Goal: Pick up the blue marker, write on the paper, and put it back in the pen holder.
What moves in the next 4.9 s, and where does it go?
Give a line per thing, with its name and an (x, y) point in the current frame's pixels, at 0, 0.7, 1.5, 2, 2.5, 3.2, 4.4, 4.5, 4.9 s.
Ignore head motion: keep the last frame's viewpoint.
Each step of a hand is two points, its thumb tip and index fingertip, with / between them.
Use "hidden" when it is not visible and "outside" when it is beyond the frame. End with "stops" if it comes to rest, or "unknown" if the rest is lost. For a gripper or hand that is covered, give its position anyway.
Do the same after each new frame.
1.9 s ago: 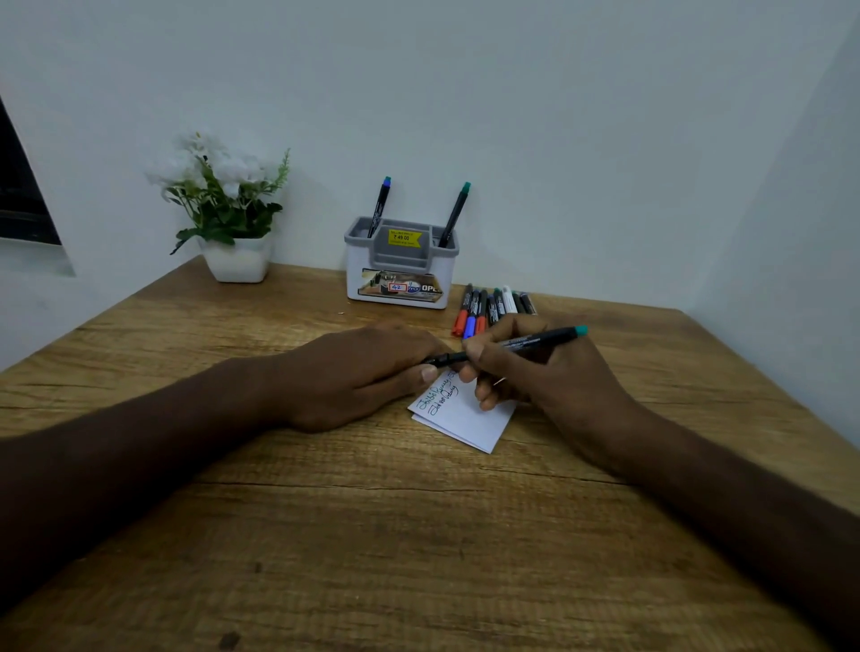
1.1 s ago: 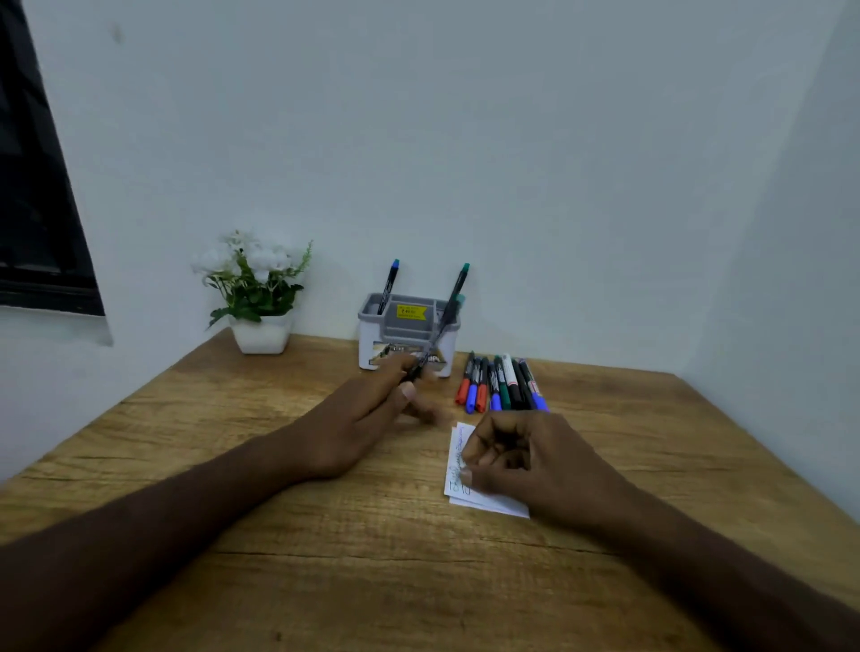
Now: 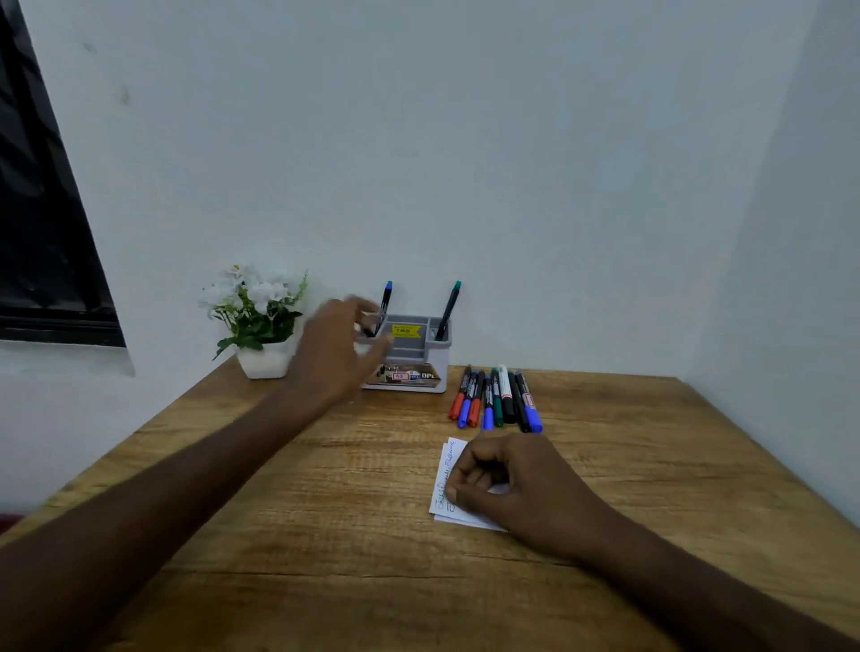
black marker with green end: (363, 294) (363, 333) stops
blue marker with black barrel: (488, 401) (488, 401) (489, 408) (479, 425) (471, 425) (514, 414) (505, 430) (506, 427) (510, 424)
folded white paper: (470, 484) (452, 489) (447, 499) (447, 499) (447, 499) (456, 500) (450, 505) stops
blue marker cap: (488, 419) (488, 419) (471, 393) (430, 446) (423, 439) (413, 441) (416, 449) stops
left hand: (393, 340)/(377, 314) (434, 485)/(456, 456) (436, 497)/(454, 433) (433, 447)/(433, 467) (427, 439)/(419, 464) (442, 501)/(442, 462) (441, 502)/(429, 469) stops
right hand: (454, 490)/(455, 491) (497, 420)/(496, 389) (515, 428)/(500, 411) (462, 431)/(440, 426) (469, 418)/(439, 425) (480, 432)/(479, 422) (467, 449)/(472, 452) (466, 447)/(473, 449) (475, 447)/(476, 446)

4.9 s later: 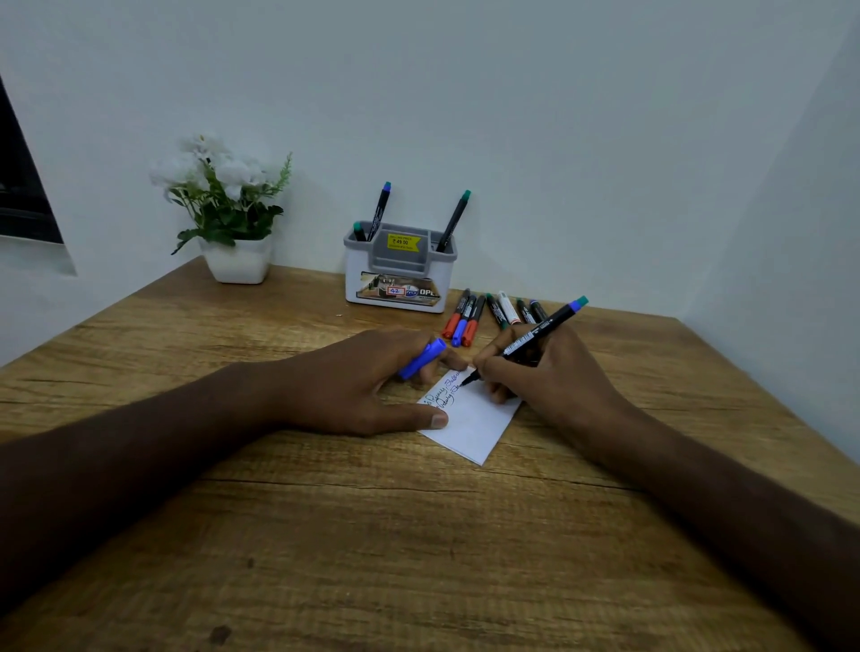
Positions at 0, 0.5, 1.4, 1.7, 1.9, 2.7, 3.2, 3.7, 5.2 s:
blue marker with black barrel: (527, 340) (529, 339) (532, 335) (532, 335) (533, 335) (555, 325) (516, 334) (494, 347) (442, 192)
blue marker cap: (422, 359) (423, 359) (423, 359) (423, 359) (423, 358) (425, 365) (422, 367) hidden (447, 239)
left hand: (450, 419)/(433, 387) (449, 414)/(432, 386) (449, 416)/(432, 385) (449, 417)/(432, 384) (451, 419)/(432, 385) (446, 408)/(475, 369) (448, 407)/(431, 392) (440, 362)/(472, 356) (449, 210)/(434, 228)
right hand: (483, 364)/(483, 364) (486, 364)/(486, 365) (490, 359)/(489, 362) (490, 356)/(489, 364) (493, 354)/(491, 365) (516, 335)/(503, 333) (482, 341)/(478, 339) (446, 356)/(450, 348) (461, 394)/(468, 390)

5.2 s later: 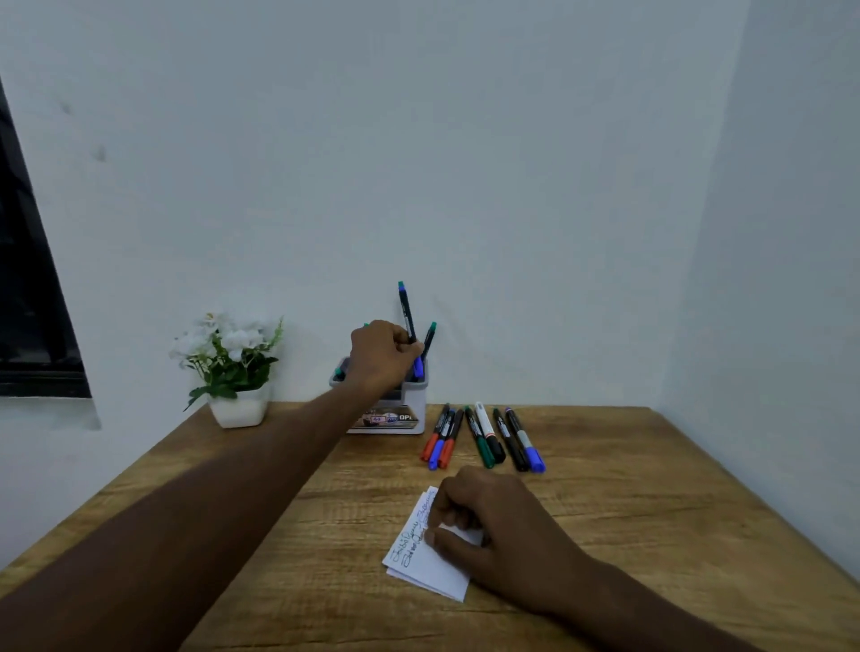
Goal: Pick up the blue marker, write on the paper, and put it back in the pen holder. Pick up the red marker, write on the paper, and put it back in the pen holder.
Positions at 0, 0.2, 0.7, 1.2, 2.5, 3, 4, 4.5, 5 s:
blue marker with black barrel: (410, 328) (411, 339) (417, 355) stops
red marker with black barrel: (451, 438) (451, 438) (451, 438) (463, 447) (464, 466) (476, 446) (468, 486) stops
folded white paper: (435, 543) (435, 543) (434, 550) (420, 553) stops
red marker cap: (446, 454) (446, 454) (446, 454) hidden (416, 483) (403, 472) (396, 487) stops
left hand: (417, 343)/(406, 359) (423, 355)/(405, 368) (424, 528)/(435, 506) (420, 531)/(432, 506) (410, 490)/(401, 520) (401, 482)/(395, 514) (409, 542)/(432, 496) (408, 542)/(427, 497) (408, 541)/(421, 506)
right hand: (427, 529)/(436, 522) (426, 531)/(434, 525) (452, 486)/(442, 482) (473, 464)/(464, 444) (444, 473)/(417, 472) (471, 431)/(438, 457) (426, 526)/(415, 534) (424, 526)/(417, 537) (430, 524)/(426, 527)

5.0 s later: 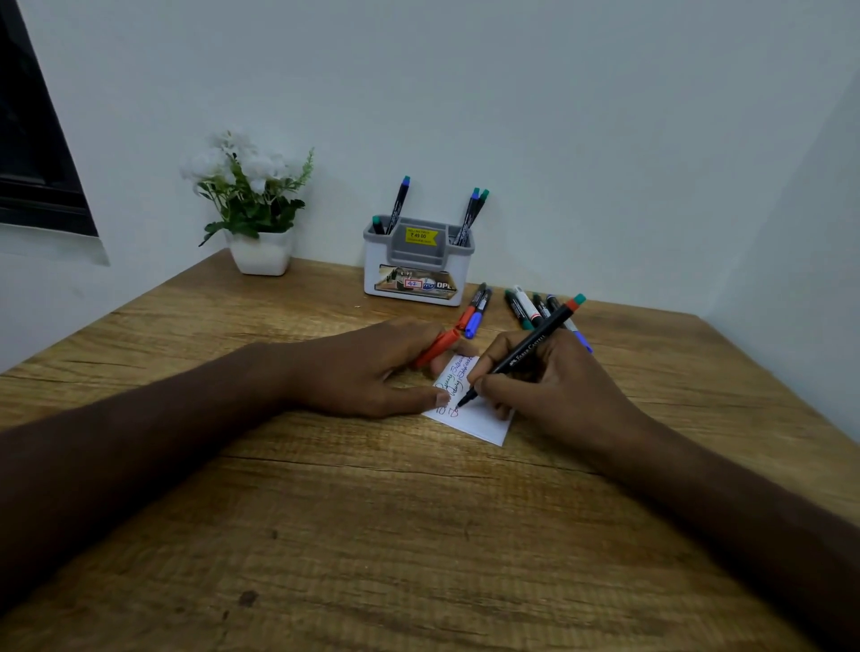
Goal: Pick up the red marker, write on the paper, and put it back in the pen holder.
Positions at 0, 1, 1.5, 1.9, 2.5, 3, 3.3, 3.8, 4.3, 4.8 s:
red marker with black barrel: (521, 351) (526, 346) (527, 345) (524, 337) (522, 342) (525, 338) (524, 336) (527, 333) (564, 315) (527, 323)
left hand: (455, 393)/(474, 360) (455, 392)/(480, 354) (455, 390)/(475, 358) (443, 392)/(459, 364) (445, 395)/(461, 366) (443, 393)/(459, 363) (445, 394)/(460, 365) (442, 391)/(448, 371) (445, 372)/(447, 353) (442, 367)/(447, 354)
right hand: (478, 380)/(476, 381) (484, 376)/(482, 374) (484, 370)/(481, 370) (483, 362)/(480, 365) (475, 365)/(471, 368) (480, 363)/(476, 367) (480, 360)/(479, 365) (483, 355)/(482, 363) (523, 334)/(514, 326) (501, 339)/(498, 327)

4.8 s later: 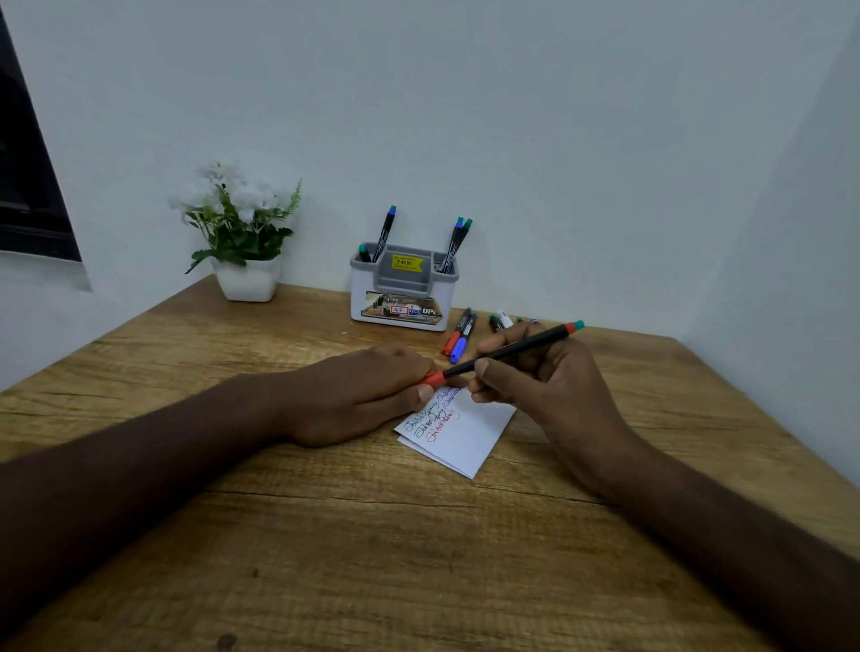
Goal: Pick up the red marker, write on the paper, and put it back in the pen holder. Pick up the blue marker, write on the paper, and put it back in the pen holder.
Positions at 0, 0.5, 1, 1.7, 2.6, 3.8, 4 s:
red marker with black barrel: (508, 352) (487, 355) (412, 265) (448, 239) (438, 249) stops
blue marker with black barrel: (462, 339) (462, 339) (462, 339) (462, 339) (470, 352) (495, 355) (495, 363)
folded white paper: (456, 429) (456, 429) (455, 432) (456, 431) (451, 427) (435, 432) (435, 432)
red marker cap: (433, 382) (435, 377) (389, 332) hidden hidden hidden hidden
blue marker cap: (458, 350) (458, 350) (458, 350) (458, 350) (469, 364) (440, 378) (438, 378)
left hand: (427, 394)/(432, 380) (434, 384)/(443, 392) (405, 290)/(421, 306) (454, 253)/(439, 257) (443, 422)/(462, 390) (454, 387)/(467, 380) (448, 381)/(436, 395)
right hand: (484, 366)/(481, 355) (445, 371)/(450, 371) (459, 429)/(457, 419) (460, 427)/(454, 414) (485, 367)/(480, 372) (477, 357)/(452, 355) (482, 359)/(452, 355)

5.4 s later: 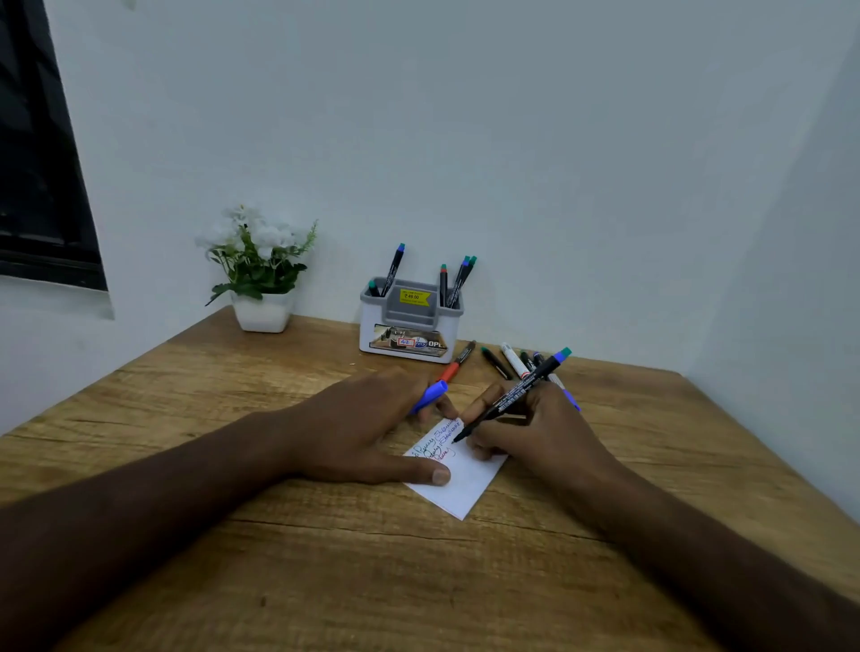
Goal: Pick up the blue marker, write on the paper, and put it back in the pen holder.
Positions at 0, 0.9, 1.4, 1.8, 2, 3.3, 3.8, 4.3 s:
blue marker cap: (430, 397) (425, 398) (422, 399) (412, 399) stops
left hand: (454, 475)/(467, 432) (439, 466)/(430, 430) (439, 475)/(430, 429) (423, 448)/(432, 422) (421, 453)/(420, 428) (419, 452)/(425, 414) (421, 453)/(440, 420) (422, 457)/(447, 419)

